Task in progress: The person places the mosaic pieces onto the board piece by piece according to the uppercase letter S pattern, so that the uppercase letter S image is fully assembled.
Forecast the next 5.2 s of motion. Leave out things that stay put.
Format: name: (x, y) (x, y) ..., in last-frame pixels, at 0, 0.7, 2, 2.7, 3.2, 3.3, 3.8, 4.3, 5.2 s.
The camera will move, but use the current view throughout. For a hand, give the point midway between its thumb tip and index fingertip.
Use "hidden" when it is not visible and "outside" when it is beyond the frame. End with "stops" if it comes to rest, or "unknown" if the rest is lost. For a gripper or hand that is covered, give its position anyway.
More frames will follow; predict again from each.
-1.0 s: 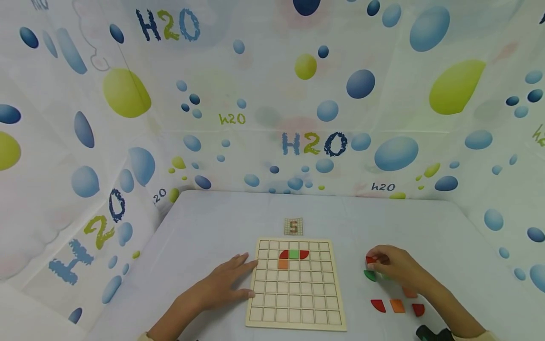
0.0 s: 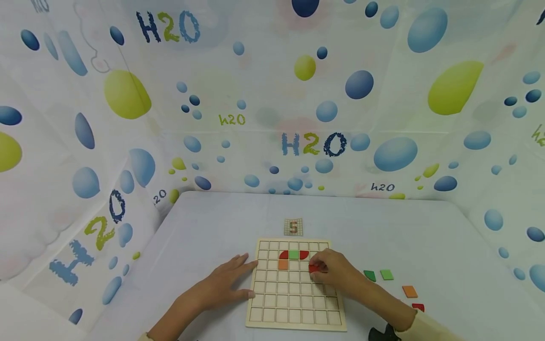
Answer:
red quarter-circle mosaic tile: (313, 268) (304, 273) (304, 274) stops
right hand: (303, 272) (294, 278) (294, 279) (294, 278) (293, 279) (293, 279) (298, 279) (298, 280) (336, 258)

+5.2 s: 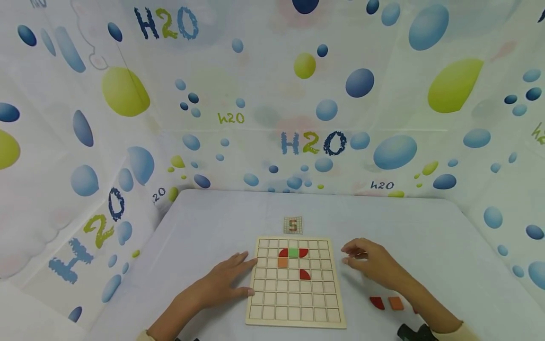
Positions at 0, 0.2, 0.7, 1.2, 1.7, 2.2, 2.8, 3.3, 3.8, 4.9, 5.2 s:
light green square mosaic tile: (386, 272) (386, 272) (386, 272) (386, 272) (385, 270) (376, 263) (342, 259) (311, 262) (297, 272) (293, 275) (293, 275)
right hand: (335, 256) (357, 253) (378, 268) (377, 274) (375, 271) (366, 265) (334, 259) (301, 264) (287, 275) stops

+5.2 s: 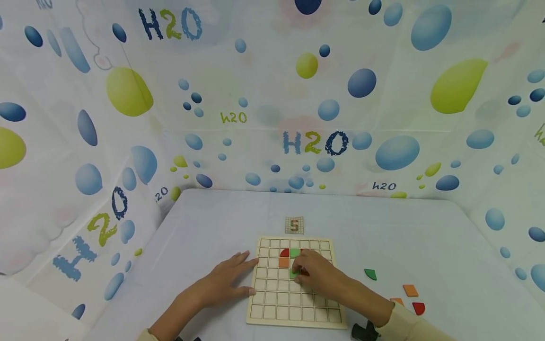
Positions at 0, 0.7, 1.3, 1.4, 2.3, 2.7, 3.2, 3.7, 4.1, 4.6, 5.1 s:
dark green quarter-circle mosaic tile: (371, 274) (371, 274) (371, 274) (371, 274) (370, 271) (370, 271) (365, 268) (340, 259) (311, 262) (289, 272) (285, 273)
right hand: (287, 277) (311, 260) (352, 257) (355, 261) (360, 274) (361, 275) (355, 271) (332, 261) (302, 264) (282, 281) (277, 282)

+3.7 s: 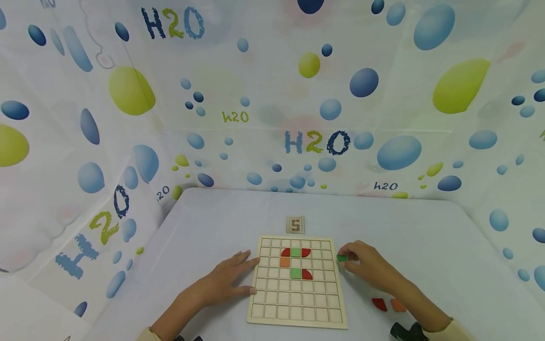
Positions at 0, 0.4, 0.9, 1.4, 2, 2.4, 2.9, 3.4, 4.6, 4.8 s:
dark green quarter-circle mosaic tile: (341, 259) (312, 262) (290, 272) (286, 272) stops
right hand: (333, 261) (303, 263) (283, 280) (278, 281) (277, 279) (278, 277) (281, 276) (320, 263) (402, 287) (402, 289)

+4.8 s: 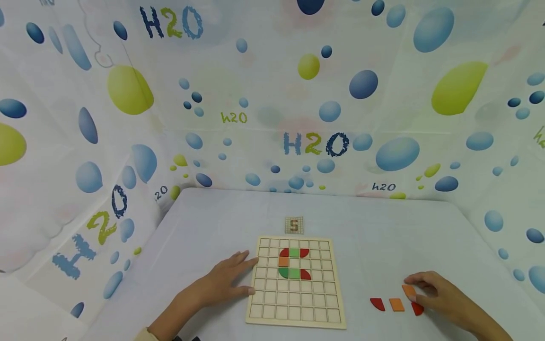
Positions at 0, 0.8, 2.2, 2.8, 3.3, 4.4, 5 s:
orange square mosaic tile: (409, 291) (408, 285) (323, 280) (307, 286) stops
right hand: (400, 288) (398, 285) (312, 280) (300, 291) (300, 292) (369, 279) (406, 306)

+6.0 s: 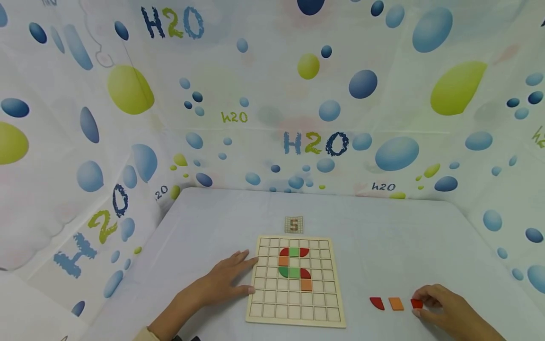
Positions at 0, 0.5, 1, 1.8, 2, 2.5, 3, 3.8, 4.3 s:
red quarter-circle mosaic tile: (416, 304) (403, 291) (352, 283) (308, 296) stops
right hand: (405, 306) (392, 293) (341, 287) (297, 301) (296, 301) (297, 305) (300, 303) (324, 287) (381, 289)

